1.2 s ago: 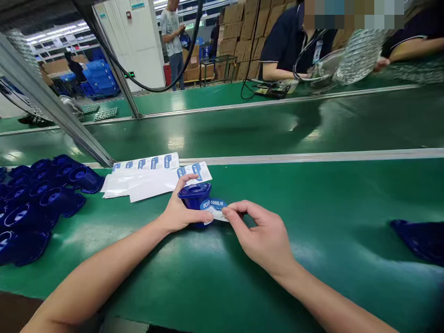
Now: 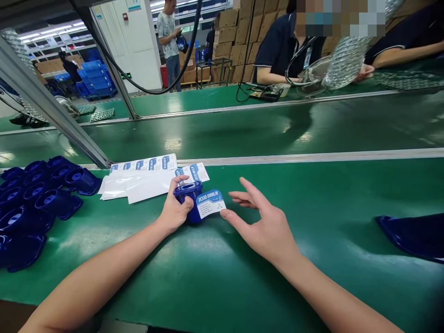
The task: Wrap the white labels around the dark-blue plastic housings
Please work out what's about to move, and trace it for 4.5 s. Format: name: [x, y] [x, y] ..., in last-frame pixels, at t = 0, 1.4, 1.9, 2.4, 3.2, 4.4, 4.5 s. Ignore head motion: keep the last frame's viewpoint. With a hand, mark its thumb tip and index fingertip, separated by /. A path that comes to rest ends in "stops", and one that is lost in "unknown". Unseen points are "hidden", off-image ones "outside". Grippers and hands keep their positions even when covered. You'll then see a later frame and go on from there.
dark-blue plastic housing: [189, 200] [197, 210] [201, 212] stops
white and blue label: [210, 203] [235, 214] [227, 224] [226, 226] hidden [222, 227] hidden
left hand: [192, 199]/[189, 180] [181, 184]/[203, 190] [192, 192]/[196, 189] [201, 193]/[202, 196] stops
right hand: [222, 209]/[237, 180] [245, 213]/[252, 221] [232, 216]/[239, 227] [229, 223]/[237, 231] unknown

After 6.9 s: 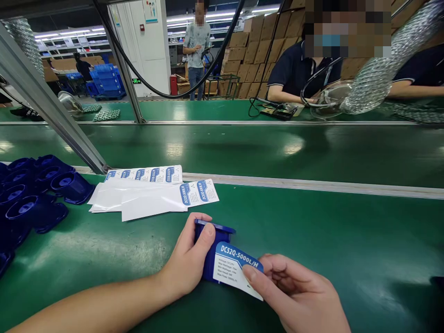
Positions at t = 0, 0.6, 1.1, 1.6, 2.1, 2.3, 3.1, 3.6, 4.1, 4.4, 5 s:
dark-blue plastic housing: [213, 249] [213, 250] [215, 252] [214, 249] [222, 232] [222, 240] [222, 252] [223, 252] [227, 264] [227, 264] [230, 270]
white and blue label: [238, 269] [231, 263] [235, 268] [231, 259] [231, 232] [228, 237] [232, 252] [232, 253] [236, 268] [235, 266] [238, 274]
left hand: [212, 222]/[212, 224] [206, 222]/[207, 222] [209, 233]/[208, 222] [211, 233]/[206, 221] [224, 251]/[200, 221] [219, 260]/[206, 213] [218, 273]/[212, 233] [218, 273]/[210, 233] [232, 281]/[214, 252] [234, 282]/[212, 253] [235, 274]/[211, 261]
right hand: [241, 264]/[253, 281] [241, 257]/[243, 271] [236, 254]/[234, 220] [216, 270]/[216, 236] [225, 265]/[224, 229] [234, 266]/[230, 226] [228, 270]/[227, 250] [233, 287]/[240, 254] [237, 297]/[245, 257] [240, 297]/[244, 257] [245, 293]/[247, 262]

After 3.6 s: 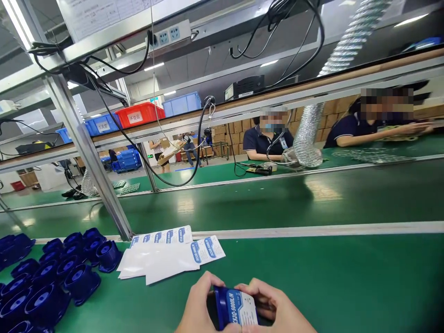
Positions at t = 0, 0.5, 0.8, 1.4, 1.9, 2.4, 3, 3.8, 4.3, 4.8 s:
dark-blue plastic housing: [234, 308] [237, 315] [237, 315] [239, 320] [241, 328] [243, 331] outside [243, 330] outside outside
white and blue label: [242, 308] [244, 319] [243, 317] [246, 324] outside [248, 332] outside [247, 332] outside outside
left hand: outside/[223, 292] [243, 332]/[224, 304] [244, 332]/[223, 304] [243, 323]/[223, 312] [245, 317]/[233, 306] [227, 292]/[230, 295] [229, 297]/[233, 301] [230, 297]/[231, 295] [238, 309]/[229, 290] [237, 317]/[230, 289]
right hand: outside/[247, 306] outside/[252, 310] outside/[252, 312] outside/[255, 315] [250, 323]/[255, 312] outside/[232, 311] [235, 303]/[248, 321] outside/[234, 327] [238, 332]/[238, 328] [261, 329]/[239, 314]

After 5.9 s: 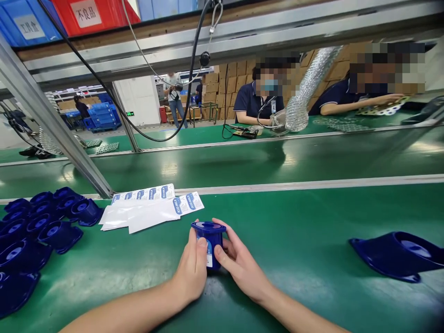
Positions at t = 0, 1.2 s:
white and blue label: [209, 253] [220, 250]
left hand: [201, 236]/[205, 222] [225, 263]/[200, 219]
right hand: [215, 242]/[211, 220] [227, 230]/[210, 218]

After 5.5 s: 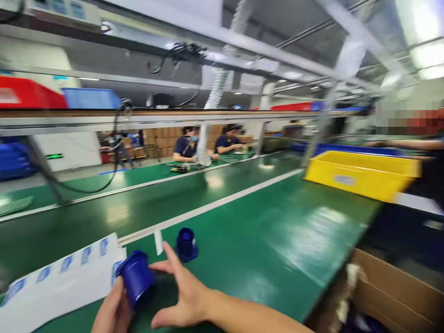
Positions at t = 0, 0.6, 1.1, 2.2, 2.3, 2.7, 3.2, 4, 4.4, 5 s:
dark-blue plastic housing: [137, 277] [145, 309] [152, 309] [137, 299] stops
white and blue label: [158, 241] [160, 238] [156, 241] [155, 279] [155, 288] [153, 289] [153, 299] stops
left hand: [123, 271]/[128, 271] [126, 285]/[143, 279] [133, 287]/[143, 287] [121, 279]/[130, 280] [121, 279]/[131, 280] [124, 278]/[131, 280] [127, 275]/[133, 282] stops
right hand: outside/[161, 240] [163, 285]/[167, 239] [152, 288]/[161, 243] [168, 278]/[164, 253] [168, 277]/[166, 247] [156, 280]/[169, 291] [156, 292]/[170, 304] stops

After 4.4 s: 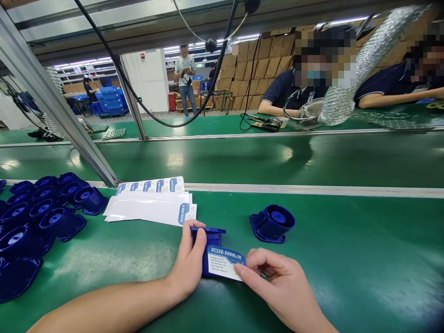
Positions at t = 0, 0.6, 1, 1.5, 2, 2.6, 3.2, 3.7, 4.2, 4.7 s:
dark-blue plastic housing: [210, 251] [210, 251] [210, 251] [210, 251] [210, 251] [210, 252] [210, 251] [209, 251] [221, 262] [216, 258]
white and blue label: [226, 263] [226, 263] [226, 262] [225, 261] [225, 261] [225, 260] [225, 258] [225, 257] [233, 274] [225, 267]
left hand: [202, 225]/[204, 230] [202, 226]/[204, 231] [201, 225]/[203, 230] [201, 226]/[203, 231] [202, 226]/[203, 231] [201, 225]/[203, 231] [201, 226]/[204, 230] [200, 227]/[202, 230] [208, 243]/[211, 238] [204, 236]/[206, 234]
right hand: [235, 262]/[246, 279] [234, 262]/[246, 278] [233, 261]/[245, 277] [232, 260]/[245, 277] [230, 259]/[245, 276] [229, 259]/[243, 274] [229, 255]/[242, 273] [230, 251]/[239, 270] [218, 259]/[218, 231] [212, 290]/[216, 230]

